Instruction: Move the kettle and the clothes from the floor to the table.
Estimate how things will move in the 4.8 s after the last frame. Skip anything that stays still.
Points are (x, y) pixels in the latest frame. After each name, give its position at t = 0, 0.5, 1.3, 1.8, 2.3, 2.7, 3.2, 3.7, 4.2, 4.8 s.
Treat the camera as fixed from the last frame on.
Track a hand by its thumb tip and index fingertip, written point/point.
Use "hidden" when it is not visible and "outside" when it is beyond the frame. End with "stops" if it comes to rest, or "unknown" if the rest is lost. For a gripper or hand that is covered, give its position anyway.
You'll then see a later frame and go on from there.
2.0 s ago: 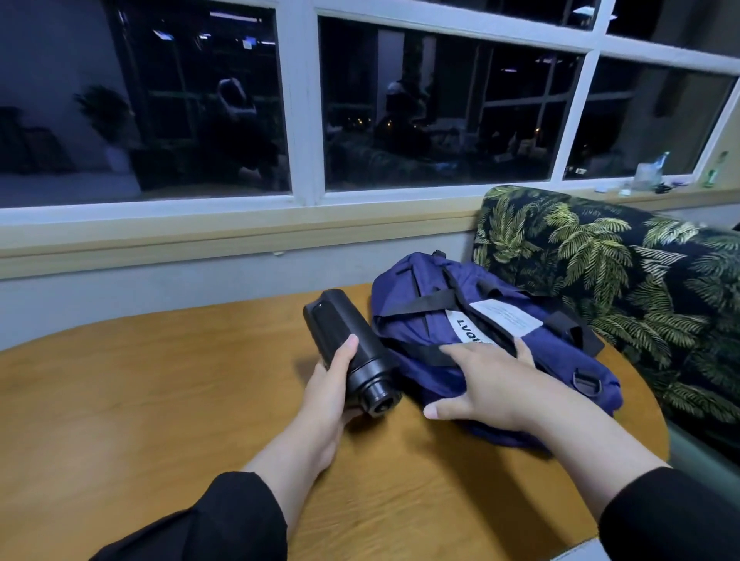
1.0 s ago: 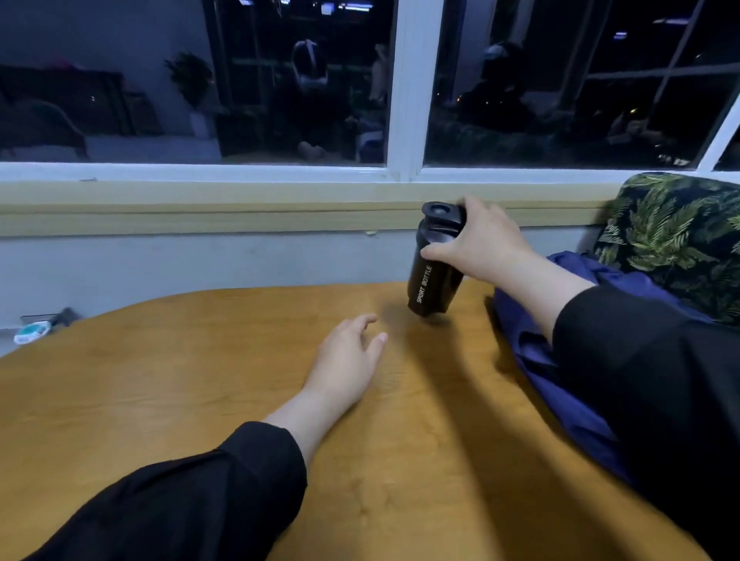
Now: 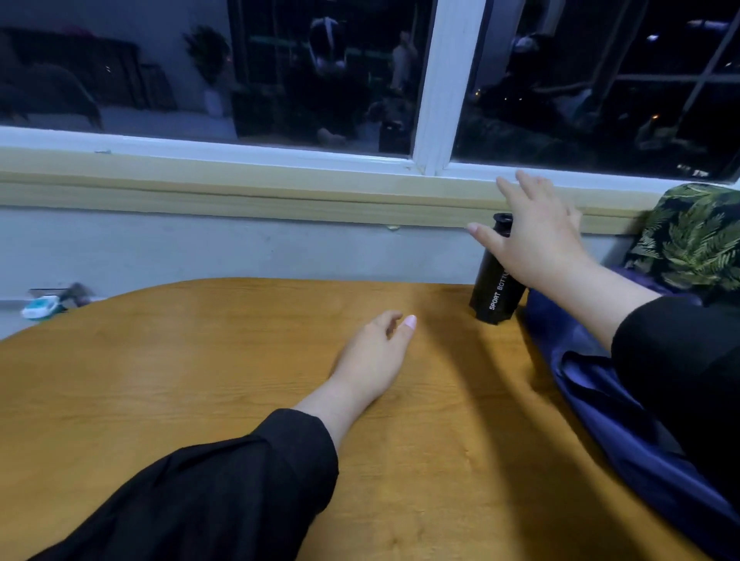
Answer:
pile of light blue vests: hidden outside outside outside outside outside hidden (169, 423) (136, 451) (15, 524)
gray striped towel: hidden (137, 536) (137, 536) (113, 539) (9, 554) outside outside (162, 311) (158, 333) (169, 263)
left hand: (412, 318)/(405, 317) outside outside outside outside outside unknown
right hand: (469, 222)/(503, 178) outside outside/(113, 534) outside outside outside unknown

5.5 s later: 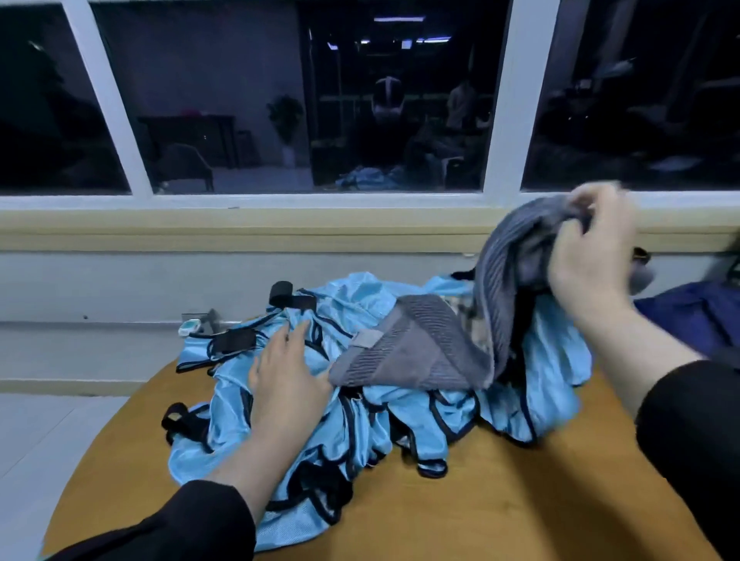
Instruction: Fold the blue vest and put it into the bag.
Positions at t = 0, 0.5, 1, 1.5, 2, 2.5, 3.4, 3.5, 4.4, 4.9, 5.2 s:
pile of light blue vests: (341, 399) (290, 401) stops
gray striped towel: (491, 307) (510, 332) stops
light blue vest with black trim: (36, 547) (36, 547) (36, 547) (36, 547) (36, 547) outside (216, 259) (356, 271) (501, 420) (492, 500) (486, 419)
left hand: (339, 354)/(300, 315) (351, 349)/(338, 320) outside/(5, 413) outside outside outside outside (260, 219)/(251, 169) (423, 471)/(384, 402) (412, 431)/(444, 423) (380, 253)/(402, 251)
right hand: (577, 229)/(563, 206) (423, 296)/(426, 278) outside/(3, 442) outside outside outside (74, 145)/(100, 147) (385, 131)/(368, 150) (529, 463)/(514, 421) (599, 422)/(591, 430) (733, 245)/outside

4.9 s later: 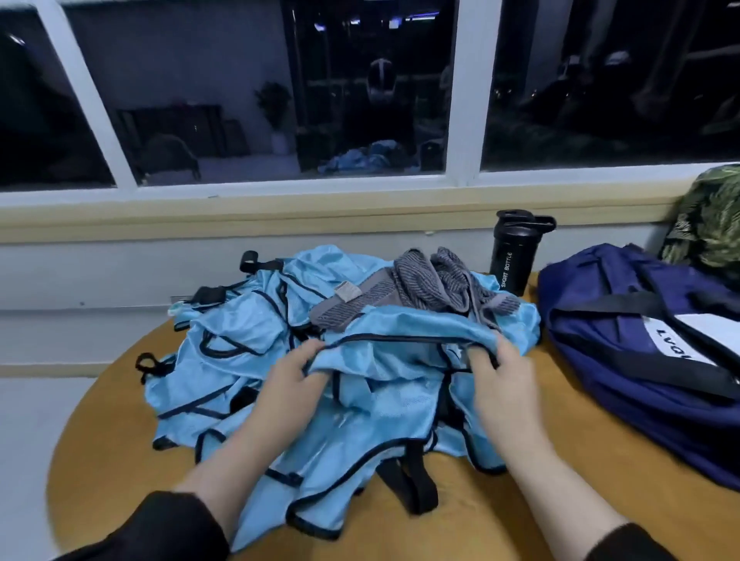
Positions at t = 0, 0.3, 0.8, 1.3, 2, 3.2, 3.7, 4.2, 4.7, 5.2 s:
light blue vest with black trim: (382, 405) (373, 331) (373, 260) (395, 347) (387, 409) (383, 285) (397, 310) (402, 296) (400, 295) (390, 394)
left hand: (328, 361)/(349, 352) (268, 216)/(284, 214) (88, 24)/(131, 47) (278, 246)/(260, 153) (329, 336)/(324, 346) (238, 165)/(274, 157) (220, 260)/(240, 260) (205, 121)/(213, 83) (242, 50)/(263, 70) (269, 296)/(287, 291)
right hand: (470, 348)/(459, 352) (507, 201)/(512, 222) outside (447, 238)/(470, 217) (360, 337)/(371, 359) (574, 63)/(553, 59) (575, 122)/(544, 133) (596, 116)/(567, 106) (467, 112)/(471, 65) (430, 285)/(403, 282)

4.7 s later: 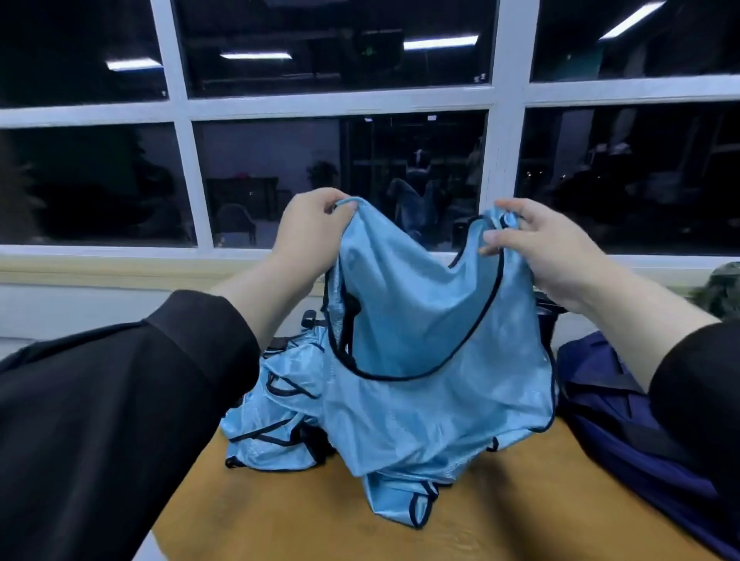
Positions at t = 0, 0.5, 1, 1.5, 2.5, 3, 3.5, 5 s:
light blue vest with black trim: (430, 359) (414, 458) (396, 498) (414, 460) (410, 320) (412, 261) (403, 300) (413, 357)
left hand: (348, 199)/(358, 209) (336, 347)/(348, 345) (367, 477)/(369, 454) (380, 404)/(358, 423) (314, 178)/(320, 109) (277, 71)/outside (265, 152)/(307, 100) (342, 181)/(349, 194)
right hand: (483, 237)/(487, 207) (456, 349)/(436, 345) (408, 432)/(399, 423) (474, 349)/(463, 328) (516, 179)/(508, 129) (588, 77)/outside (557, 107)/(534, 54) (467, 179)/(487, 191)

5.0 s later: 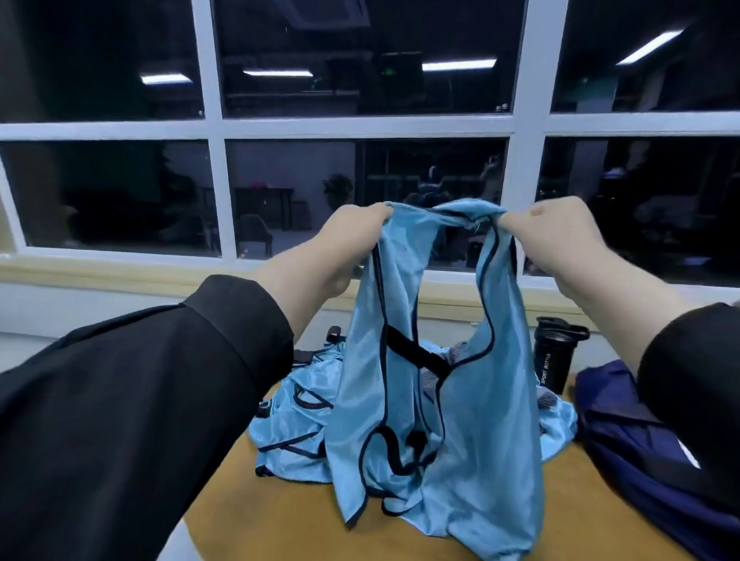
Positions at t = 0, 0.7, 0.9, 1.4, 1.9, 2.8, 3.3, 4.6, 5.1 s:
light blue vest with black trim: (445, 382) (420, 387) (429, 345) (447, 353) (446, 365) (402, 398) (430, 372) (454, 271) hidden
left hand: (385, 217)/(391, 228) (327, 195)/(313, 182) (300, 177)/(305, 189) (332, 273)/(301, 276) (326, 236)/(316, 258) (392, 176)/(393, 157) (327, 166)/(332, 165) (249, 72)/(271, 50) unknown
right hand: (500, 219)/(520, 231) (439, 329)/(430, 344) (511, 244)/(502, 255) (563, 189)/(565, 214) (575, 241)/(566, 233) (351, 393)/(387, 351) (510, 361)/(544, 343) outside unknown

